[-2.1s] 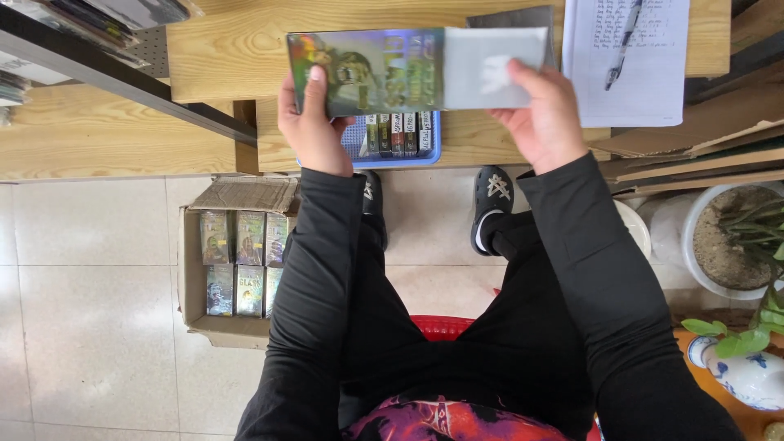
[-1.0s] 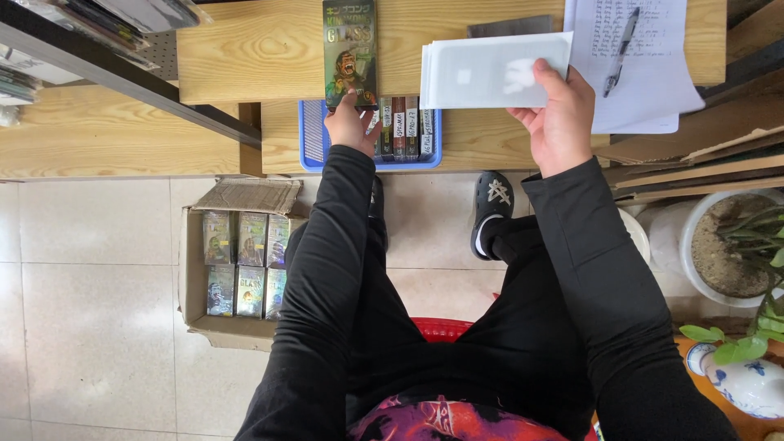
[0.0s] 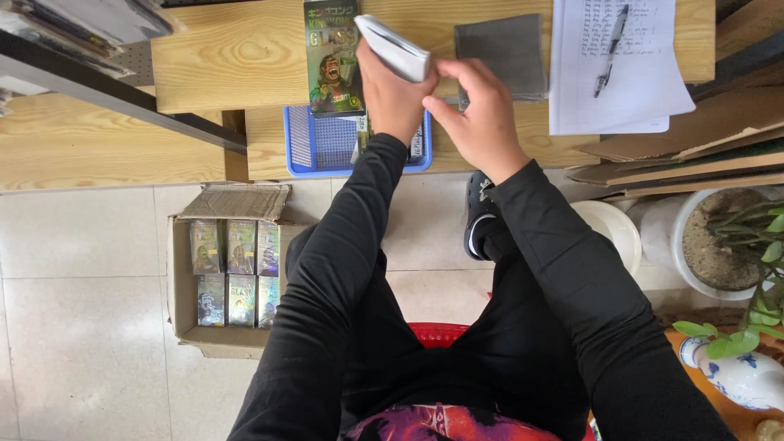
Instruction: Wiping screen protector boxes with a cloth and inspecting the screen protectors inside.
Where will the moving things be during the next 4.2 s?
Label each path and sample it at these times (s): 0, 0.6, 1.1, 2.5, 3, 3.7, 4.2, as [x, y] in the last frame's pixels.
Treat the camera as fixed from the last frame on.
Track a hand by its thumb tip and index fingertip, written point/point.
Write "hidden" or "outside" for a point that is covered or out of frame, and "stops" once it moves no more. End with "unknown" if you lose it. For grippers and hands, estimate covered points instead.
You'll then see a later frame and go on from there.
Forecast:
stack of white-sleeved screen protectors: [394, 50] [397, 48] [407, 63] [399, 64] [407, 63] stops
white translucent protector sleeve: hidden hidden hidden [440, 58] [385, 105] [413, 144] [406, 158]
black glass screen protector with gorilla logo: hidden hidden hidden [440, 58] [384, 102] [412, 133] [402, 103]
left hand: [435, 70]/[368, 32] [438, 66]/[379, 38] [422, 97]/[380, 79] [421, 103]/[387, 91] [343, 82]/[413, 54] [367, 115]/[455, 115] [358, 130]/[454, 136]
right hand: [429, 98]/[436, 68] [424, 118]/[435, 81] [426, 95]/[421, 94] [469, 93]/[463, 94] [439, 145]/[433, 149] [403, 187]/[413, 193] [465, 153]/[460, 163]

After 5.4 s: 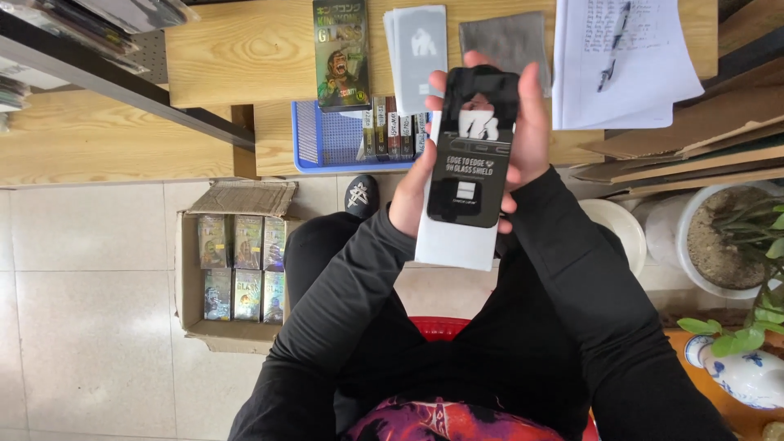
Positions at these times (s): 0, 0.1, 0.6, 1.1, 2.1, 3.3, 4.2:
white translucent protector sleeve: [453, 243] [450, 242] [406, 166] [389, 158] [391, 160] [415, 107] [368, 83]
black glass screen protector with gorilla logo: [473, 147] [463, 153] [445, 156] [427, 145] [426, 149] [441, 157] [409, 131]
left hand: [427, 143]/[509, 160] [418, 132]/[502, 157] [404, 117]/[481, 128] [388, 108]/[432, 87] [394, 112]/[450, 110] [416, 114]/[456, 103] [367, 96]/[419, 84]
right hand: [533, 68]/[467, 60] [514, 73]/[456, 68] [520, 82]/[469, 55] [450, 164]/[421, 103] [446, 172]/[415, 118] [454, 163]/[428, 101] [406, 213]/[377, 160]

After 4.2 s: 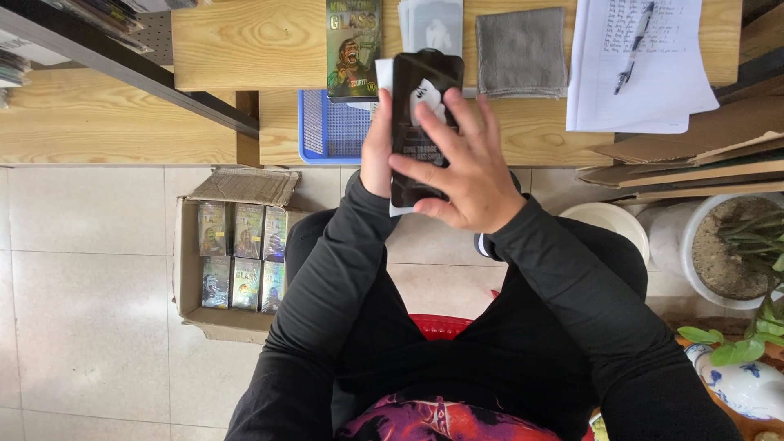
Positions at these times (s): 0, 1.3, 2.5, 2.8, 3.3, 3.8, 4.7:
white translucent protector sleeve: [385, 76] [402, 93] [391, 167] [356, 127] [392, 167] [389, 172] [436, 155]
black glass screen protector with gorilla logo: [424, 127] [444, 146] [362, 97] [386, 106] [366, 101] [375, 104] [455, 162]
left hand: [383, 89]/[436, 79] [403, 111]/[469, 107] [308, 76]/[361, 39] [330, 77]/[396, 55] [305, 77]/[365, 45] [314, 79]/[344, 48] [449, 128]/[462, 79]
right hand: [418, 213]/[390, 156] [488, 130]/[489, 64] [455, 197]/[417, 154] [425, 229]/[396, 173] [450, 196]/[430, 133] [441, 209]/[419, 152] [478, 166]/[447, 119]

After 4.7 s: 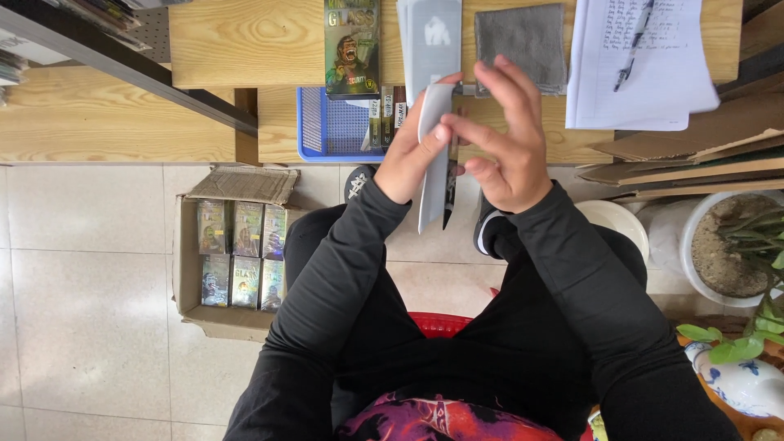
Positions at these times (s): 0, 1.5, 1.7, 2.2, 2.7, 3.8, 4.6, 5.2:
white translucent protector sleeve: [432, 153] [431, 141] [431, 142] [431, 141] [430, 140] [448, 123] [450, 141] [423, 122]
black glass screen protector with gorilla logo: [452, 159] [504, 138] [502, 138] [500, 139] [504, 137] [538, 85] [453, 133] [423, 122]
left hand: [446, 125]/[459, 76] [456, 122]/[434, 67] [453, 119]/[434, 69] [452, 118]/[434, 72] [446, 115]/[433, 86] [439, 126]/[445, 120] [454, 122]/[454, 117] [416, 91]/[416, 88]
right hand: [475, 164]/[444, 117] [567, 85]/[497, 61] [564, 81]/[493, 62] [562, 79]/[493, 63] [560, 90]/[500, 61] [630, 53]/[616, 33] [468, 116]/[479, 74] [434, 175]/[431, 171]

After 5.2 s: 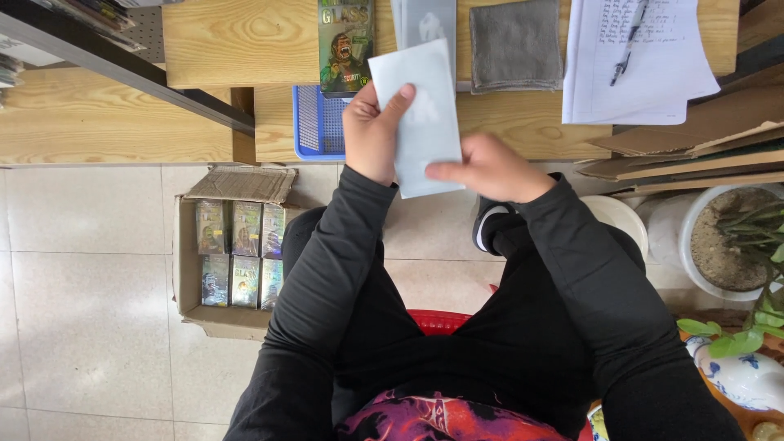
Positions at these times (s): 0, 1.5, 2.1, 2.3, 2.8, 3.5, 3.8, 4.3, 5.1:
white translucent protector sleeve: [418, 119] [471, 117] [344, 42] stops
black glass screen protector with gorilla logo: [418, 119] [471, 117] [344, 42] stops
white translucent protector sleeve: hidden hidden hidden hidden hidden [431, 47] [431, 47] [429, 49] [448, 84]
black glass screen protector with gorilla logo: hidden hidden hidden hidden hidden hidden hidden [428, 49] [446, 86]
left hand: [410, 88]/[410, 85] [455, 146]/[457, 130] [336, 59]/[336, 52] [356, 66]/[337, 50] [375, 67]/[329, 53] [415, 102]/[394, 119] [415, 95]/[402, 127] [418, 89]/[425, 106] [398, 91]/[424, 72]
right hand: [429, 172]/[426, 169] [534, 47]/[518, 68] [470, 94]/[459, 102] [460, 103]/[453, 109] [445, 123]/[441, 125] [460, 121]/[456, 122] [452, 130]/[450, 126] [450, 138]/[450, 132] [448, 132]/[446, 164]

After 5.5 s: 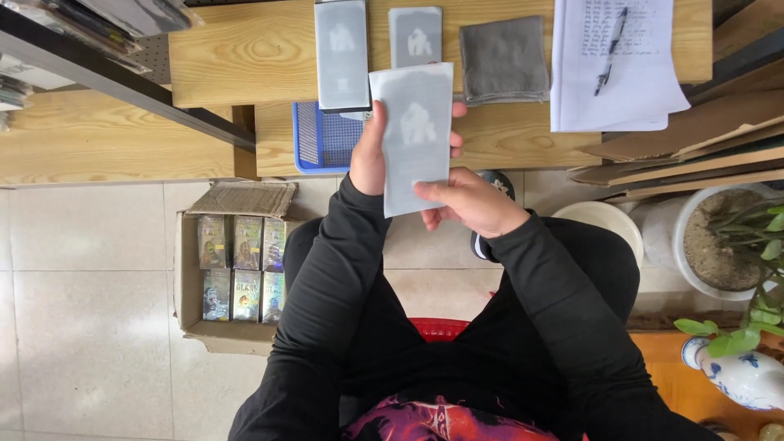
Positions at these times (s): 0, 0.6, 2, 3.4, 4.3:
white translucent protector sleeve: [414, 140] [432, 144] [457, 236] [394, 215] [388, 161]
black glass screen protector with gorilla logo: [414, 140] [434, 106] [485, 151] [398, 139] [418, 152]
left hand: [365, 94]/[455, 99] [392, 110]/[476, 133] [442, 145]/[515, 166] [356, 96]/[416, 89] [390, 108]/[439, 95]
right hand: [411, 186]/[416, 208] [423, 185]/[424, 180] [541, 83]/[494, 74] [408, 230]/[380, 179] [424, 194]/[407, 135]

